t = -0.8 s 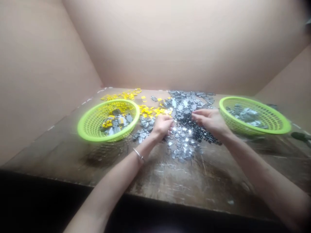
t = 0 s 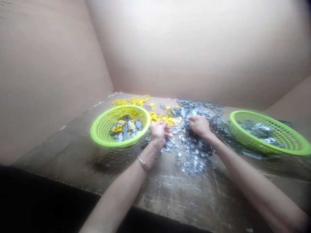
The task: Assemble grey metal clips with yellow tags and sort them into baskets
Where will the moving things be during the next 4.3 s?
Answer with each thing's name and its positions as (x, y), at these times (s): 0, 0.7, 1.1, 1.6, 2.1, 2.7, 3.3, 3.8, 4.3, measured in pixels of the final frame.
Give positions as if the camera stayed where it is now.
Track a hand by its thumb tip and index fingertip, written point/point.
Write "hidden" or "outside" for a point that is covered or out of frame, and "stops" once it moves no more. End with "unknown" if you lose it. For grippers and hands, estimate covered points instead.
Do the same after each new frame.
grey metal clip: hidden hidden hidden hidden (187, 132) (192, 138) (186, 131) (176, 129) (168, 124)
left hand: (168, 123)/(168, 124) (171, 125)/(170, 127) (172, 126)/(172, 128) (179, 128)/(178, 128) (189, 138)/(190, 141) (197, 143)/(197, 142) (191, 134)/(190, 127) (183, 133)/(180, 130) (173, 125)/(170, 122)
right hand: (190, 121)/(188, 121) (183, 123)/(188, 125) (187, 125)/(187, 125) (203, 121)/(199, 123) (195, 133)/(192, 135) (196, 140)/(198, 142) (195, 132)/(193, 134) (201, 140)/(199, 142) (196, 135)/(194, 137)

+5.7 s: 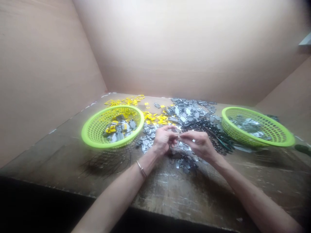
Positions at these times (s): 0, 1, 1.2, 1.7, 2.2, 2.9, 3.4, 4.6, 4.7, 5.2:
grey metal clip: (175, 131) (182, 134) (179, 137) (177, 139) (178, 138) (179, 137) (178, 138) (182, 135) (183, 135) (186, 136)
left hand: (179, 134)/(177, 128) (185, 136)/(187, 134) (183, 131)/(185, 134) (179, 133)/(178, 135) (180, 133)/(178, 135) (180, 133)/(176, 136) (180, 130)/(181, 137) (183, 136)/(181, 139) (185, 136)/(182, 139) (188, 135)/(189, 132)
right hand: (183, 140)/(179, 139) (190, 137)/(188, 138) (188, 139)/(187, 139) (185, 140)/(185, 140) (184, 141)/(182, 140) (182, 140)/(182, 139) (184, 146)/(179, 145) (189, 133)/(188, 138) (189, 133)/(191, 140) (183, 136)/(184, 140)

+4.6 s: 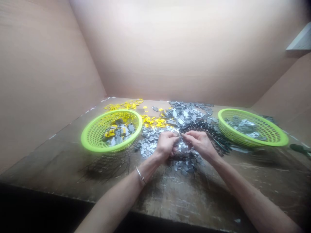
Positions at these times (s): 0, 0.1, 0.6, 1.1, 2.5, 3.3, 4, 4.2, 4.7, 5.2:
grey metal clip: (179, 137) (180, 137) (183, 138) (171, 134) (182, 137) (178, 137) (179, 140) (177, 140) stops
left hand: (180, 138)/(178, 142) (181, 138)/(179, 141) (184, 137)/(185, 134) (174, 131)/(171, 133) (184, 142)/(183, 145) (183, 142)/(183, 136) (183, 141)/(183, 140) (180, 137)/(180, 140) (176, 135)/(178, 136) (179, 136)/(180, 138)
right hand: (185, 135)/(184, 140) (185, 135)/(187, 142) (180, 138)/(181, 142) (199, 145)/(199, 144) (186, 143)/(181, 132) (189, 138)/(186, 137) (187, 141)/(183, 142) (185, 142)/(181, 143) (183, 141)/(181, 140) (183, 139)/(181, 137)

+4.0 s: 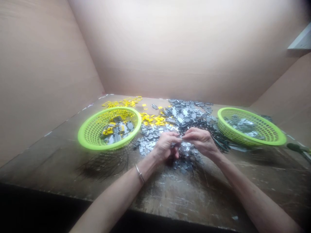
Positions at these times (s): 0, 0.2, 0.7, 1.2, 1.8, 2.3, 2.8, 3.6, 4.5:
grey metal clip: (179, 138) (177, 139) (176, 137) (176, 138) (176, 137) (176, 139) (171, 134) (171, 128) (173, 133)
left hand: (183, 139)/(182, 139) (180, 135)/(179, 139) (176, 134)/(178, 134) (178, 135)/(179, 137) (182, 140)/(181, 143) (178, 142)/(178, 140) (171, 128)/(169, 124) (168, 125)/(167, 121) (172, 129)/(169, 124)
right hand: (187, 140)/(183, 140) (184, 141)/(181, 141) (183, 139)/(180, 139) (183, 138)/(181, 136) (182, 148)/(175, 145) (187, 144)/(176, 143) (180, 142)/(176, 138) (179, 125)/(177, 124) (178, 134)/(174, 132)

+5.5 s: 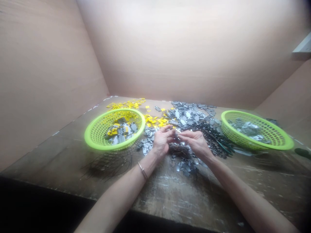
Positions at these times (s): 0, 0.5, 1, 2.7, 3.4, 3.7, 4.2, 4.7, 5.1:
yellow tag: hidden hidden hidden hidden hidden hidden hidden (170, 125) (180, 134)
left hand: (175, 130)/(172, 126) (176, 131)/(174, 128) (178, 136)/(174, 131) (177, 143)/(177, 133) (178, 144)/(180, 135) (176, 144)/(177, 137) (178, 136)/(175, 133) stops
right hand: (180, 136)/(176, 135) (180, 139)/(176, 137) (178, 139)/(175, 135) (188, 141)/(182, 140) (183, 145)/(179, 142) (183, 144)/(177, 145) (178, 129)/(175, 130) (171, 127)/(171, 128) (183, 140)/(179, 130)

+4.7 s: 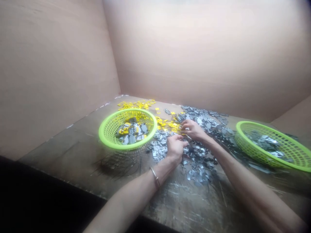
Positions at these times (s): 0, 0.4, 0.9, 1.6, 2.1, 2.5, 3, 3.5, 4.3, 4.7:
grey metal clip: (184, 140) (186, 139) (184, 139) (185, 139) (185, 141) (186, 142) (188, 145) (187, 143) (191, 146) (189, 145)
yellow tag: (182, 130) (194, 141) (190, 142) (191, 143) (190, 143) (190, 144) (189, 141) (189, 139) (194, 144) (191, 143)
thin green-handled metal tool: (236, 157) (236, 157) (236, 157) (236, 157) (236, 157) (236, 157) (236, 157) (234, 155) (225, 158) (212, 157)
left hand: (189, 142)/(185, 137) (190, 143)/(186, 137) (188, 143)/(188, 138) (187, 142)/(189, 138) (188, 145)/(191, 143) (190, 147)/(191, 143) (192, 146)/(188, 142) (192, 143)/(189, 139) (195, 148)/(195, 144) (193, 146)/(193, 140)
right hand: (182, 132)/(182, 133) (198, 148)/(193, 137) (195, 150)/(190, 142) (195, 149)/(190, 141) (194, 150)/(188, 146) (194, 150)/(188, 148) (187, 153)/(188, 150) (229, 153)/(230, 151) (219, 153)/(217, 157) (217, 166)/(216, 165)

